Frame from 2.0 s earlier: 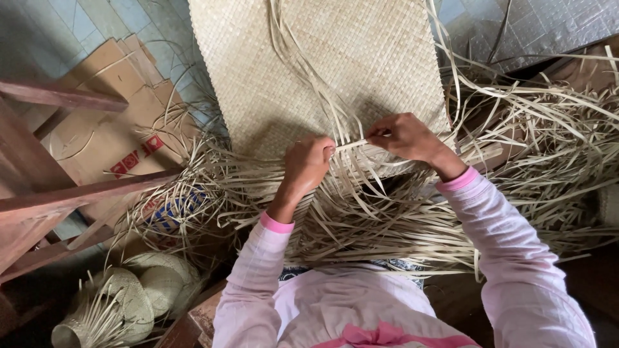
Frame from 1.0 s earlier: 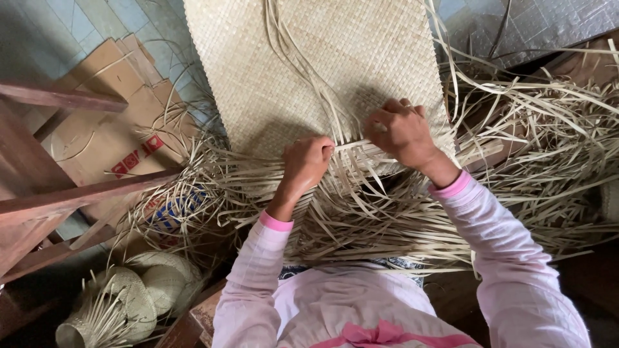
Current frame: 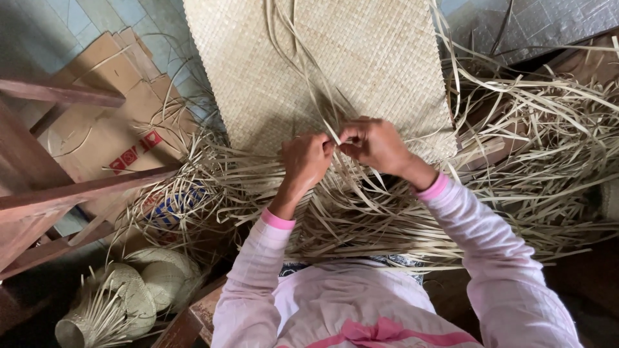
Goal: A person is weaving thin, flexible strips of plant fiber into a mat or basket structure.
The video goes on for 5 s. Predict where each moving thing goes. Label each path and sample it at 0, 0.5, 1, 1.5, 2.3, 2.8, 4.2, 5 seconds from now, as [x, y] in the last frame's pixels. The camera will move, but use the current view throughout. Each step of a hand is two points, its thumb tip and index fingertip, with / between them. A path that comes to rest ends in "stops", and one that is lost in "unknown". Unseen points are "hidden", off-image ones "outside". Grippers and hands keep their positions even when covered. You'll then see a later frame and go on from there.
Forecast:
bunch of thin plant fiber strips: [335, 130] [336, 136] [346, 129] [348, 132] [349, 133] [350, 133] [353, 135] [356, 134]
left hand: [328, 146]/[328, 147] [327, 149]/[328, 144] [335, 140]/[333, 141] [337, 141]/[332, 140] [336, 140]/[333, 142] [340, 148]/[337, 151] [341, 142]/[337, 144] [339, 139]/[337, 142]
right hand: [341, 147]/[337, 143] [344, 160]/[341, 159] [344, 154]/[344, 152] [343, 157]/[356, 154] [346, 160]/[342, 155] [355, 128]/[352, 129] [345, 166]/[355, 165] [346, 156]/[360, 163]

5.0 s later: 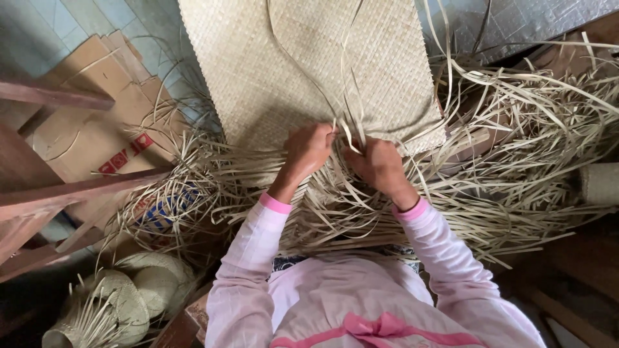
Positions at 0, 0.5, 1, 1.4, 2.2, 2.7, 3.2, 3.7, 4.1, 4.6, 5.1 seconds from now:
bunch of thin plant fiber strips: [349, 130] [352, 130] [352, 106] [345, 104] [358, 130] [357, 134] [359, 134] [358, 93] [345, 102] [354, 121] [363, 128]
left hand: [332, 136]/[331, 139] [334, 137]/[328, 144] [341, 140]/[334, 147] [338, 138]/[330, 146] [342, 138]/[332, 142] [334, 134]/[326, 141] [338, 136]/[329, 143] [345, 142]/[335, 144] [340, 139]/[332, 145] [345, 139]/[339, 142] [350, 137]/[336, 145]
right hand: [340, 152]/[354, 159] [344, 155]/[346, 154] [344, 123]/[357, 128] [339, 131]/[350, 133] [343, 155]/[344, 153] [350, 153]/[366, 152] [346, 157]/[355, 161] [348, 112]/[354, 113] [336, 128]/[353, 131] [345, 140]/[356, 149] [345, 153]/[354, 157]

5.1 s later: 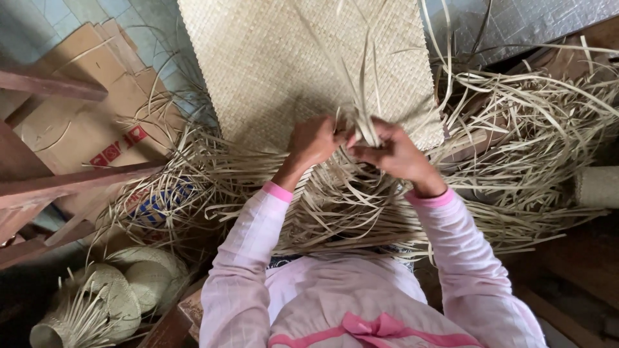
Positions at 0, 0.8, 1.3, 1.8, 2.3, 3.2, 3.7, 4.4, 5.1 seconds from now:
bunch of thin plant fiber strips: [364, 124] [370, 123] [375, 121] [353, 122] [341, 108] [371, 123] [370, 116] [369, 116] [354, 116]
left hand: [350, 133]/[336, 141] [340, 129]/[332, 142] [343, 133]/[333, 140] [348, 128]/[334, 131] [345, 133]/[344, 133] [347, 131]/[351, 131] [341, 126]/[346, 122] [339, 120]/[334, 119] [340, 115]/[332, 115]
right hand: [345, 148]/[355, 152] [362, 155]/[346, 123] [363, 138]/[382, 152] [361, 144]/[364, 139] [357, 122]/[361, 115] [366, 142]/[384, 168] [346, 125]/[357, 146] [344, 124]/[351, 139] [335, 141]/[354, 144]

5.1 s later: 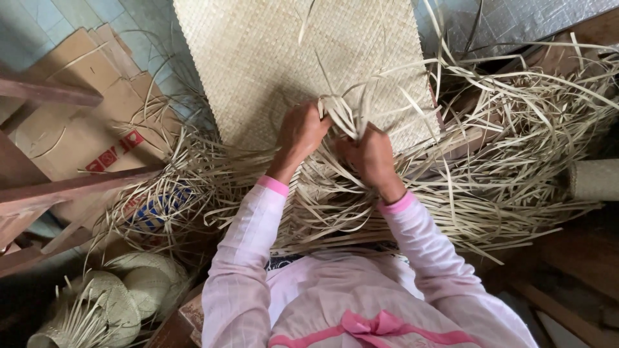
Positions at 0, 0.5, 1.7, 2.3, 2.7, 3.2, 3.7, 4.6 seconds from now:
bunch of thin plant fiber strips: [350, 116] [346, 118] [371, 118] [368, 117] stops
left hand: [336, 115]/[328, 116] [334, 106]/[321, 107] [335, 121]/[327, 125] [335, 122]/[332, 124] [340, 125]/[341, 126] [338, 125]/[339, 124] [339, 126]/[340, 128] [346, 126]/[343, 121]
right hand: [332, 141]/[351, 144] [334, 142]/[350, 147] [356, 129]/[362, 148] [350, 129]/[349, 125] [353, 129]/[354, 127] [351, 130]/[356, 125] [353, 132]/[355, 134] [349, 130]/[352, 131]

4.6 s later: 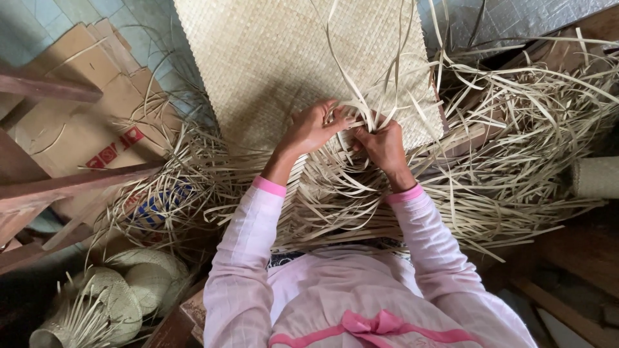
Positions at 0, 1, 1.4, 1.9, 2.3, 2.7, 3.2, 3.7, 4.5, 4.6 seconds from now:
bunch of thin plant fiber strips: [367, 112] [362, 106] [362, 106] [363, 108] [364, 111] [368, 112] [367, 110] [360, 105] [370, 98] [364, 94]
left hand: [346, 123]/[343, 117] [338, 108]/[336, 110] [341, 108]/[336, 102] [343, 119]/[340, 116] [345, 120]/[340, 123] [345, 115]/[343, 117] [343, 114]/[342, 112] [344, 114]/[343, 113] [349, 117]/[346, 113] [350, 114]/[348, 112]
right hand: [350, 127]/[353, 128] [344, 119]/[349, 118] [344, 123]/[345, 121] [347, 125]/[348, 122] [347, 128]/[348, 125] [352, 129]/[351, 123] [355, 127]/[355, 117] [348, 124]/[361, 127] [368, 117]/[375, 109] [356, 116]/[364, 114]

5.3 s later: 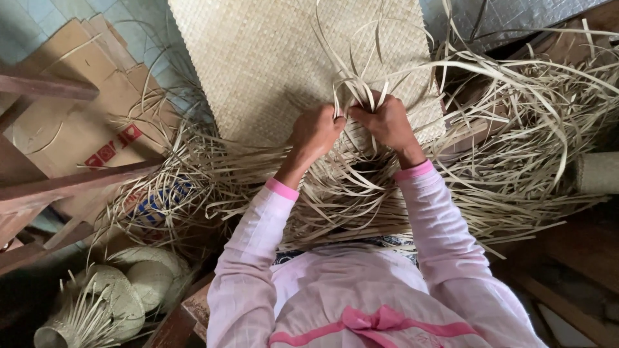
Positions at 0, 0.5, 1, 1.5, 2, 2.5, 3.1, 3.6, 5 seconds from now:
woven straw mat: [307, 70] [306, 70] [304, 72] [303, 71] [302, 69] [308, 64] [310, 60] [307, 58] [318, 54]
bunch of thin plant fiber strips: [362, 93] [360, 97] [363, 115] [365, 116] [395, 119] [373, 112] [478, 132] [444, 132] [459, 105]
left hand: [341, 121]/[338, 123] [340, 120]/[337, 124] [340, 121]/[334, 125] [344, 121]/[337, 120] [344, 123]/[335, 121] [355, 124]/[344, 123] [347, 125]/[343, 124] [349, 123]/[343, 117] [434, 115]/[448, 101]
right hand: [343, 115]/[353, 114] [345, 117]/[351, 115] [349, 137]/[359, 134] [349, 138]/[357, 133] [400, 128]/[418, 109] [362, 129]/[356, 120] [607, 101]/outside [454, 163]/[493, 95] [576, 96]/[529, 122]

